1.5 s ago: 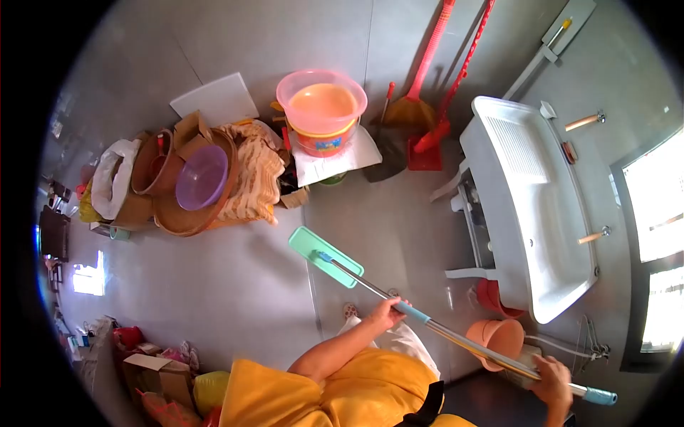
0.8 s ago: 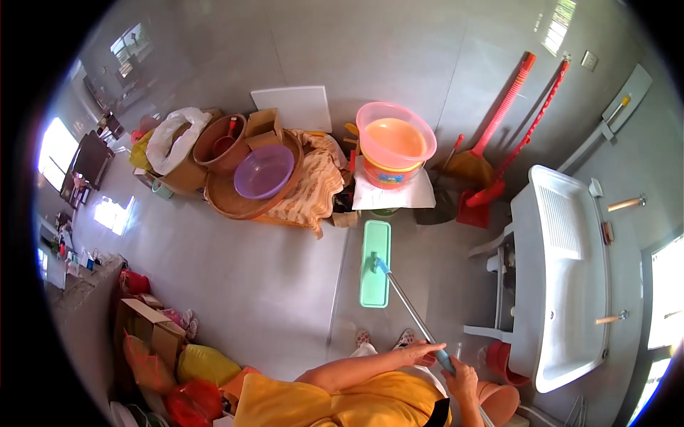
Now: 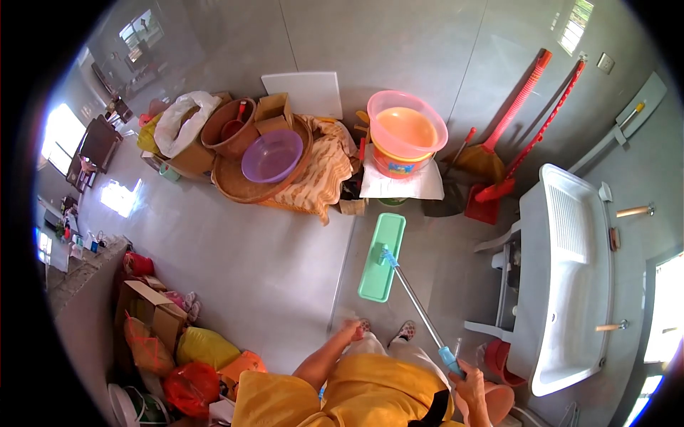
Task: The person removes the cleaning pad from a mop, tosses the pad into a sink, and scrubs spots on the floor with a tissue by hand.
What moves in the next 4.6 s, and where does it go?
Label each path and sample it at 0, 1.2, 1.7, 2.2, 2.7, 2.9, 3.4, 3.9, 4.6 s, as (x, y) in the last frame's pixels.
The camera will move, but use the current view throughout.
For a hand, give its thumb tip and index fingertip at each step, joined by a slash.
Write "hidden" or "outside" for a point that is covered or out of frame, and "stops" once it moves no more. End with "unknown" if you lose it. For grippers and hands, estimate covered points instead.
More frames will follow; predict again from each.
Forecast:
flat mop with green head and metal handle: (382, 257) (372, 246) (372, 241) (394, 249) (417, 269) (422, 267) (431, 272) (425, 276) (423, 282)
blue mop pad with white backing: hidden hidden hidden (391, 243) (417, 264) (422, 264) (430, 269) (425, 272) (424, 271)
left hand: (359, 321)/(358, 323) (350, 296)/(346, 300) (349, 273)/(340, 266) (408, 294)/(409, 280) (419, 325)/(425, 313) (427, 327)/(432, 314) (430, 334)/(435, 322) (423, 330)/(427, 326) (418, 319)/(419, 314)
right hand: (450, 376)/(458, 362) (449, 385)/(455, 372) (443, 397)/(443, 388) (441, 381)/(427, 385) (425, 332)/(416, 334) (434, 328)/(419, 334) (434, 334)/(424, 339) (429, 335)/(423, 340) (422, 333)/(425, 338)

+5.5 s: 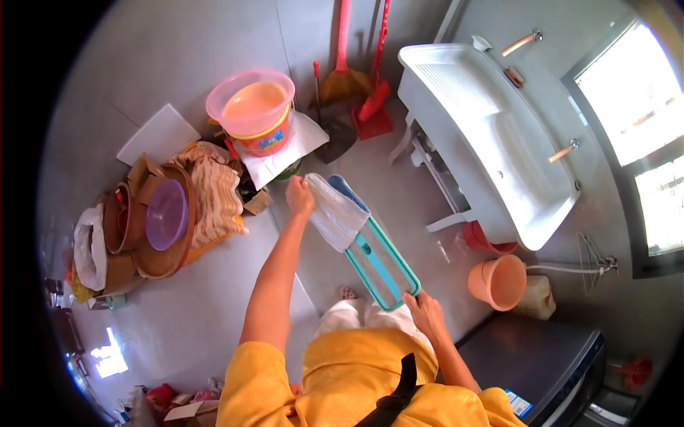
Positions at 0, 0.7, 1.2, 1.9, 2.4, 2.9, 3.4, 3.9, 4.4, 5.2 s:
flat mop with green head and metal handle: (373, 251) (389, 282) (424, 261) (425, 224) (427, 229) (425, 228) (408, 227) (399, 222) (400, 226) (403, 230)
blue mop pad with white backing: (337, 211) (297, 192) (206, 165) (266, 226) (266, 243) (250, 237) (260, 257) (232, 243) (263, 262) (266, 256)
left hand: (304, 181)/(301, 181) (229, 142)/(224, 142) (218, 167)/(216, 163) (251, 221)/(249, 217) (250, 225)/(249, 221) (226, 237)/(224, 231) (245, 246)/(241, 242) (217, 245)/(215, 240) (240, 245)/(237, 242) (249, 253)/(246, 249)
right hand: (406, 294)/(412, 293) (446, 339)/(448, 340) (456, 314)/(455, 322) (454, 291)/(453, 301) (452, 296)/(450, 301) (451, 297)/(449, 303) (440, 294)/(441, 298) (435, 289)/(435, 294) (435, 292)/(435, 297) (437, 295)/(437, 298)

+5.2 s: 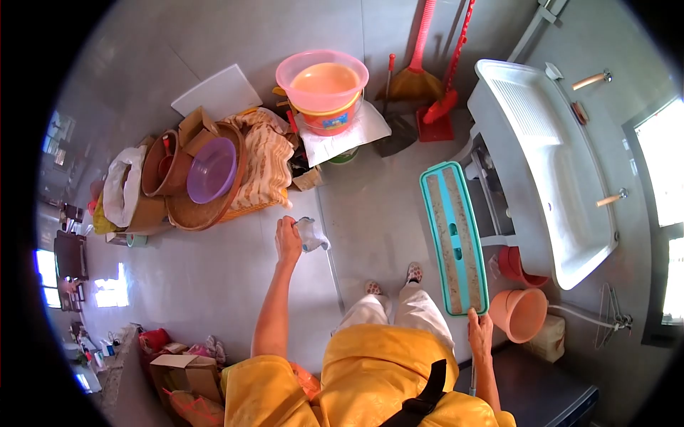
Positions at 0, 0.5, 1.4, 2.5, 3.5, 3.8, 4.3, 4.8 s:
flat mop with green head and metal handle: (454, 239) (457, 240) (449, 235) (446, 224) (663, 298) hidden hidden (658, 302)
blue mop pad with white backing: (311, 234) (313, 238) (315, 237) (318, 237) (365, 221) (381, 200) (399, 186) (404, 175)
left hand: (295, 227)/(293, 222) (298, 230)/(296, 226) (296, 232)/(296, 229) (296, 236)/(295, 232) (373, 209)/(373, 205) (400, 189)/(398, 186) (421, 166)/(417, 164) (425, 159)/(421, 158)
right hand: (471, 310)/(469, 314) (469, 311)/(467, 316) (467, 306)/(465, 313) (468, 297)/(466, 302) (614, 338)/(607, 339) (653, 357)/(647, 353) unknown

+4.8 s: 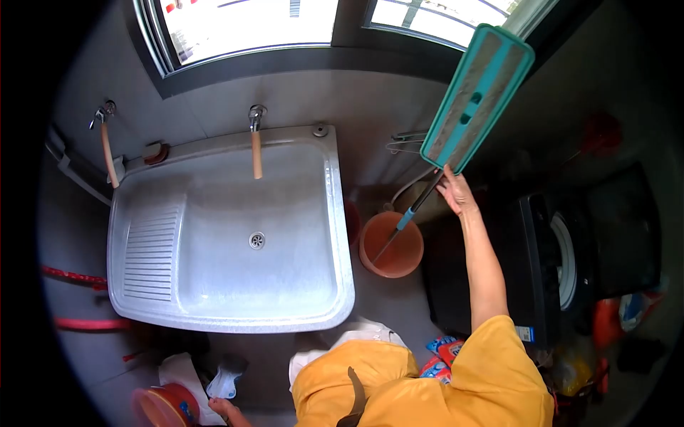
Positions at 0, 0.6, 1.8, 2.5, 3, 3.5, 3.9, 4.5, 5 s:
flat mop with green head and metal handle: (474, 101) (446, 82) (446, 87) stops
blue mop pad with white backing: (226, 379) (203, 392) (275, 219) (275, 219) (275, 219) hidden hidden hidden hidden
left hand: (212, 397)/(211, 398) (177, 405)/(167, 400) (285, 326)/(273, 316) (361, 417)/(349, 419) (375, 392)/(365, 394) (391, 394)/(375, 394) (368, 422)/(366, 420) outside (272, 392)/(272, 391)
right hand: (447, 166)/(440, 161) (434, 138)/(429, 139) (401, 315)/(401, 312) (426, 340)/(427, 338) (389, 324)/(389, 322) (394, 361)/(377, 348) (376, 384)/(377, 383) (346, 391)/(356, 394) (339, 286)/(338, 280)

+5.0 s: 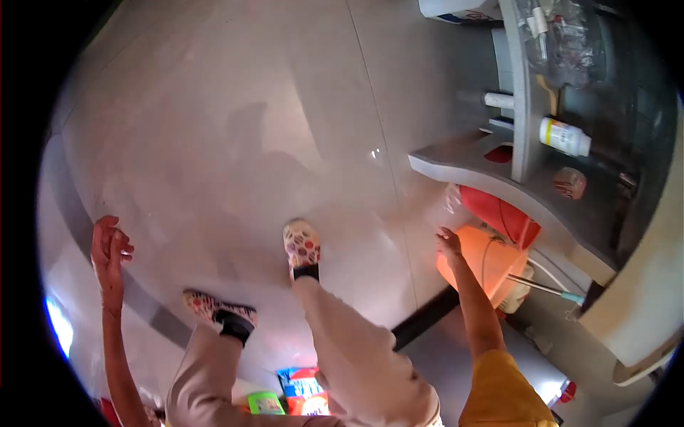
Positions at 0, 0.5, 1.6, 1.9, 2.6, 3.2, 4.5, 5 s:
crumpled white tissue: (452, 196) (452, 196) (453, 190) (446, 197) (424, 215) (373, 160) (169, 188) (362, 45)
left hand: (116, 230)/(118, 221) (124, 167)/(121, 157) (133, 180)/(130, 173) (134, 176)/(134, 174) (125, 188)/(124, 188) (132, 225)/(133, 219) (143, 246)/(145, 241) (145, 248)/(148, 246)
right hand: (434, 235)/(438, 227) (438, 184)/(453, 185) (451, 195)/(458, 190) (460, 193)/(462, 191) (432, 221)/(431, 214) (376, 165)/(382, 157) (170, 188)/(161, 175) (370, 48)/(375, 36)

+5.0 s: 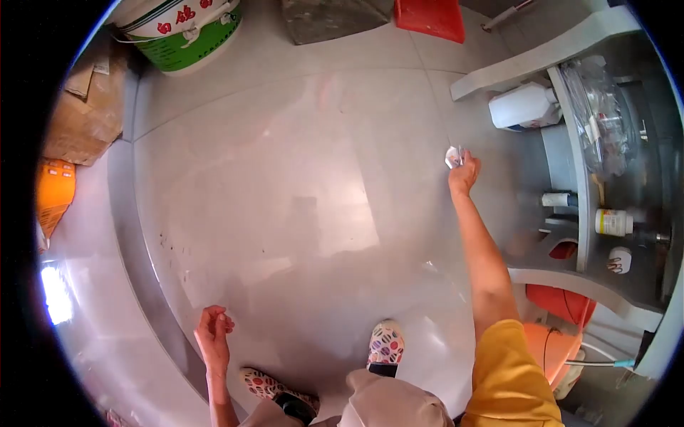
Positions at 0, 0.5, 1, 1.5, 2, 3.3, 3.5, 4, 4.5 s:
crumpled white tissue: (454, 157) (308, 132) (372, 102) (296, 75) (197, 208) (144, 202) (154, 245) (141, 267) (128, 293)
left hand: (220, 314)/(224, 312) (225, 310)/(228, 310) (223, 312)/(227, 311) (221, 318)/(224, 317) (216, 319)/(219, 315) (193, 340)/(196, 339) stops
right hand: (459, 160)/(464, 149) (308, 126)/(307, 123) (377, 102)/(376, 94) (303, 77)/(302, 69) (196, 200)/(188, 200) (147, 196)/(140, 188) (157, 241)/(146, 237) (146, 256)/(132, 262) (131, 287)/(124, 289)

